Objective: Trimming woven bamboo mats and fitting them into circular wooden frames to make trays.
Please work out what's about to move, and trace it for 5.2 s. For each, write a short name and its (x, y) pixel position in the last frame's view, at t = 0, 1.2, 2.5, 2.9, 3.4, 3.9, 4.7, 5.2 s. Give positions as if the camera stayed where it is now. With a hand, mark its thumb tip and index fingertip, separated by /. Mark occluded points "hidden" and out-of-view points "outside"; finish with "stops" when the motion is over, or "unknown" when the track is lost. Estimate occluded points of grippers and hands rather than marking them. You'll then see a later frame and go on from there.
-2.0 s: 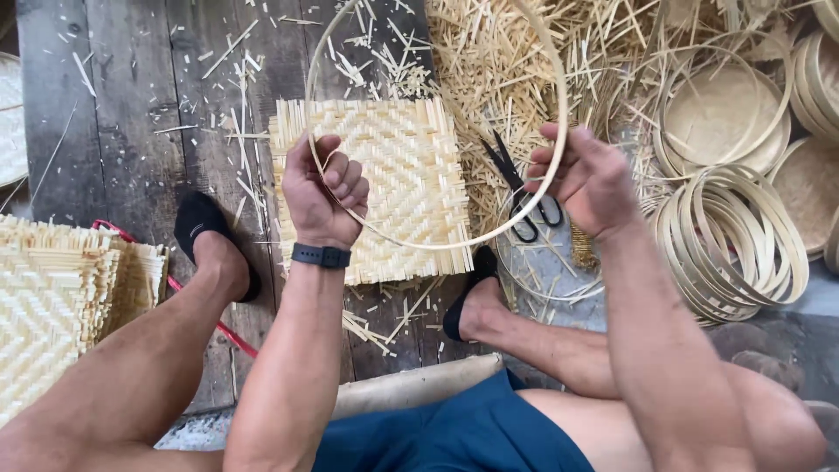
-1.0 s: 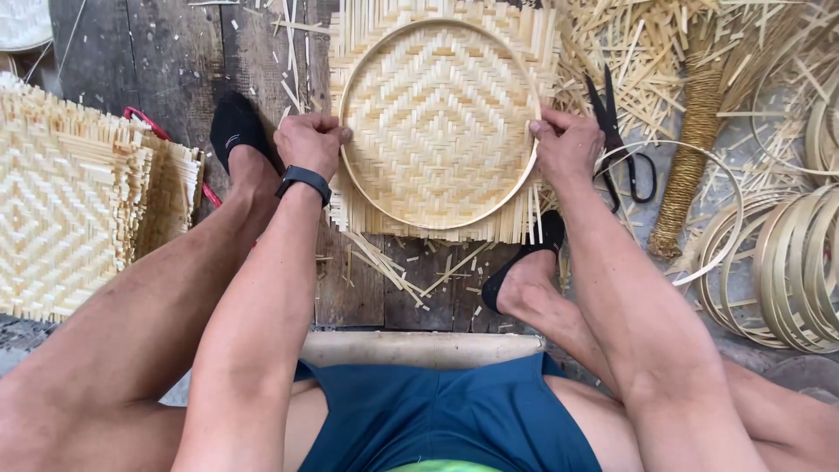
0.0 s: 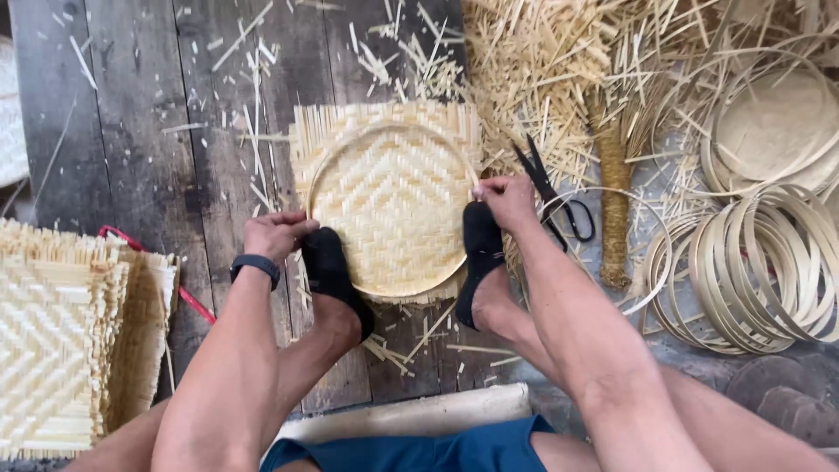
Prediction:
thin bamboo hoop: (393, 210) (415, 198) (400, 200) (405, 208) (399, 211) (414, 195) (404, 209) (401, 204)
woven bamboo mat: (389, 201) (416, 183) (400, 199) (405, 205) (399, 209) (414, 190) (404, 209) (401, 204)
thin bamboo hoop: (603, 252) (603, 252) (603, 252) (603, 252) (603, 252) (603, 252) (605, 227) (703, 158)
left hand: (313, 223)/(305, 215) (401, 103)/(398, 103) (348, 110)/(345, 128) (312, 136)/(310, 143) (292, 190)/(301, 208) (251, 155)/(310, 160) (378, 232)/(335, 192) (380, 234)/(324, 200)
right hand: (477, 191)/(482, 186) (383, 287)/(375, 233) (447, 126)/(445, 160) (495, 121)/(494, 130) (494, 206)/(496, 204) (531, 150)/(484, 162) (582, 295)/(579, 284) (504, 197)/(523, 167)

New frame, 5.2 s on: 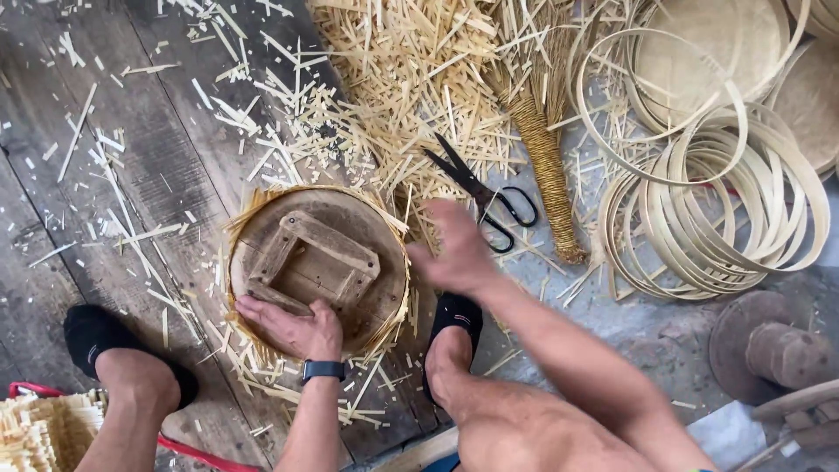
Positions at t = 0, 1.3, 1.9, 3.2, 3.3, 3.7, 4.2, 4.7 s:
thin bamboo hoop: (319, 273) (324, 275) (324, 275) (333, 260) (329, 266) (333, 264) (330, 265) (327, 261)
woven bamboo mat: (319, 273) (324, 275) (324, 275) (333, 260) (329, 266) (333, 264) (330, 265) (327, 261)
round wooden mold with handle frame: (319, 270) (321, 267) (321, 267) (334, 260) stops
large black scissors: (482, 194) (495, 222) (530, 254) (407, 193) (415, 196) (395, 187) stops
left hand: (313, 305)/(234, 301) (379, 273)/(398, 255) (375, 286)/(385, 268) (387, 279)/(354, 219) (377, 285)/(350, 224) (369, 306)/(370, 245) (387, 258)/(334, 230) (384, 294)/(348, 244)
right hand: (410, 246)/(424, 203) (498, 258)/(495, 242) (511, 298)/(521, 293) (427, 210)/(449, 181) (451, 206)/(463, 196) (443, 201)/(442, 183) (432, 203)/(434, 181) (425, 190)/(445, 183)

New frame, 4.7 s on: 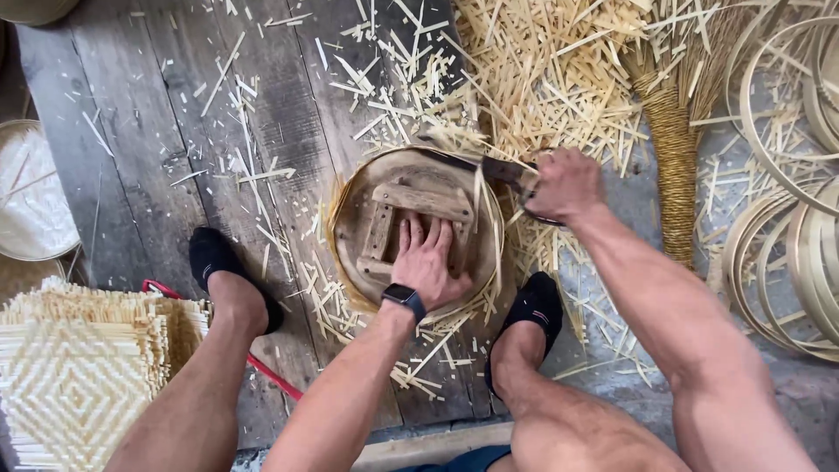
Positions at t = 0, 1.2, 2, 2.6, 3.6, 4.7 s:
thin bamboo hoop: (417, 232) (416, 236) (419, 244) (422, 244) (418, 251) (417, 255)
round wooden mold with handle frame: (417, 232) (416, 237) (419, 243) (421, 242) (418, 250) (418, 256)
large black scissors: (498, 170) (515, 178) (522, 181) (522, 185) (510, 185) (582, 143)
left hand: (466, 276)/(439, 219) (486, 260)/(432, 198) (438, 302)/(460, 230) (485, 253)/(422, 217) (439, 313)/(447, 240) (432, 224)/(436, 219)
right hand: (528, 177)/(551, 173) (561, 203)/(569, 181) (563, 183)/(574, 187) (547, 197)/(577, 193) (536, 208)/(561, 177) (591, 175)/(621, 168)

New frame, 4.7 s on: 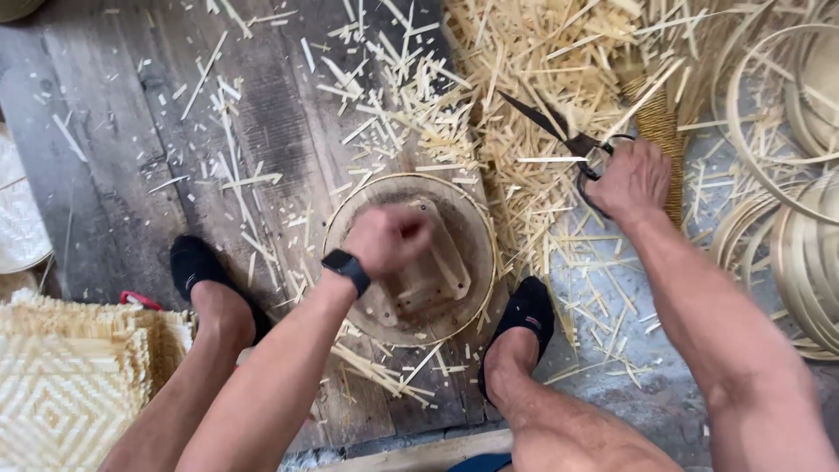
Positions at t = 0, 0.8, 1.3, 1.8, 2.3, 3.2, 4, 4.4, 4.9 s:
thin bamboo hoop: (410, 260) (422, 255) (407, 272) (412, 242) (413, 243) (352, 236) outside hidden hidden
woven bamboo mat: hidden hidden hidden hidden hidden (355, 234) outside hidden hidden
round wooden mold with handle frame: (412, 261) (420, 257) (408, 270) (418, 235) (421, 234) (553, 269) (431, 230) (426, 235) hidden
woven bamboo mat: hidden hidden hidden hidden hidden (32, 413) (39, 435) outside (400, 251)
left hand: (426, 228)/(430, 222) (415, 157)/(398, 165) (338, 229)/(329, 232) (361, 285)/(358, 290) (395, 309)/(376, 313) (331, 305)/(344, 292) (140, 344)/(129, 357) (51, 355)/(30, 352) (359, 350)/(365, 309)
right hand: (585, 177)/(615, 170) (493, 261)/(504, 262) (485, 294)/(489, 289) (502, 262)/(508, 248) (496, 271)/(506, 264) (565, 197)/(524, 182) (490, 251)/(466, 229) (550, 237)/(535, 225) (532, 246)/(537, 249)

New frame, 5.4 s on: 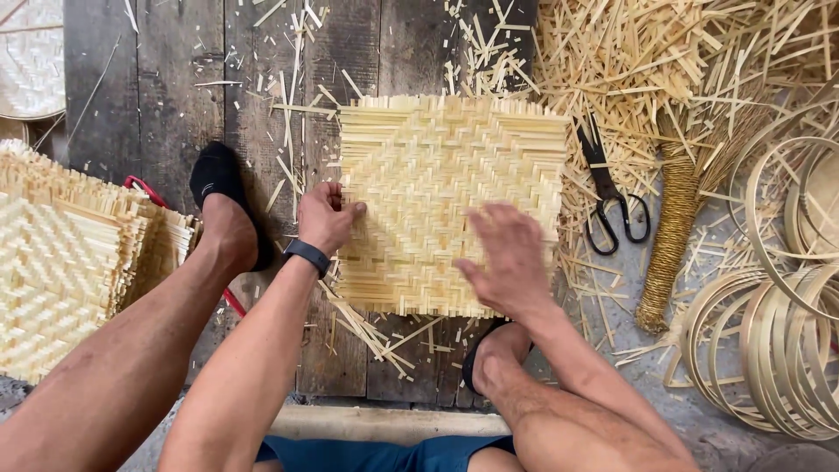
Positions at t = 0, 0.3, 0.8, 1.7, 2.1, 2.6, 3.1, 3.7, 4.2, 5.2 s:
thin bamboo hoop: (813, 220) (813, 220) (813, 220) outside (558, 261) outside (513, 272) (500, 286) (453, 201) (462, 214)
left hand: (363, 204)/(349, 195) (374, 223)/(370, 222) (363, 212)/(345, 194) (382, 186)/(327, 140) (365, 170)/(422, 189) (462, 261)/(471, 341) (326, 205)/(383, 220) (344, 179)/(356, 216) (359, 188)/(351, 174) (374, 207)/(365, 204)
right hand: (454, 264)/(471, 212) (442, 267)/(449, 219) (444, 272)/(450, 226) (803, 326)/(797, 314) (646, 416)/(623, 344) (462, 353)/(557, 346) (671, 218)/(664, 196) (718, 218)/(674, 256) (552, 206)/(560, 186) (555, 216)/(561, 207)

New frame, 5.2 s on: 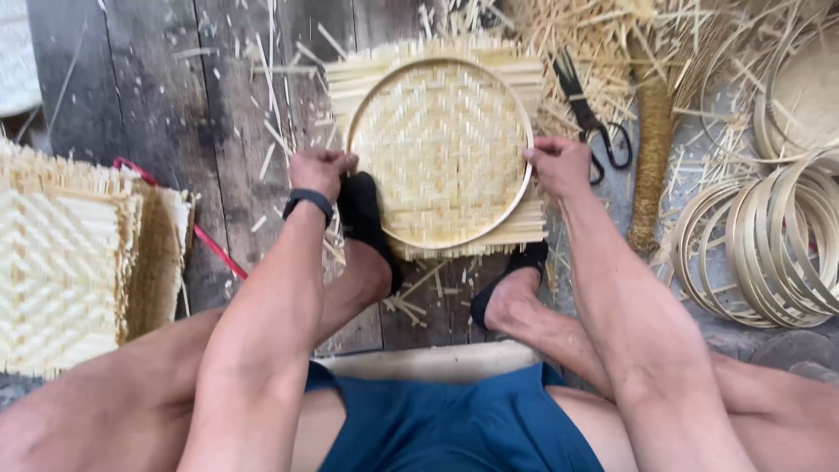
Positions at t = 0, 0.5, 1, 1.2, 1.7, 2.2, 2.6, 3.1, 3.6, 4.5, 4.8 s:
round wooden mold with handle frame: hidden hidden hidden hidden hidden hidden hidden hidden (453, 152) (434, 175) (437, 181)
thin bamboo hoop: (439, 153) (434, 138) (449, 150) (443, 149) (437, 160) (429, 164) (419, 101) (428, 161) (453, 152) (430, 177) (432, 182)
woven bamboo mat: (439, 147) (439, 147) (449, 136) (443, 135) (438, 155) (430, 161) (419, 99) (428, 161) (453, 150) (430, 177) (432, 182)
left hand: (350, 156)/(341, 155) (350, 143)/(336, 136) (443, 57)/(441, 56) (437, 55)/(441, 52) (430, 61)/(425, 74) (368, 72)/(363, 106) (282, 62)/(279, 75) (307, 131)/(324, 138) (354, 105)/(353, 121) (480, 106)/(492, 62) (469, 129)/(474, 106)
right hand: (528, 148)/(532, 139) (526, 143)/(531, 133) (406, 246)/(395, 193) (411, 205)/(407, 174) (475, 62)/(469, 78) (493, 82)/(491, 119) (606, 52)/(620, 63) (544, 132)/(513, 132) (565, 156)/(544, 147) (490, 149)/(503, 140) (493, 154)/(500, 150)

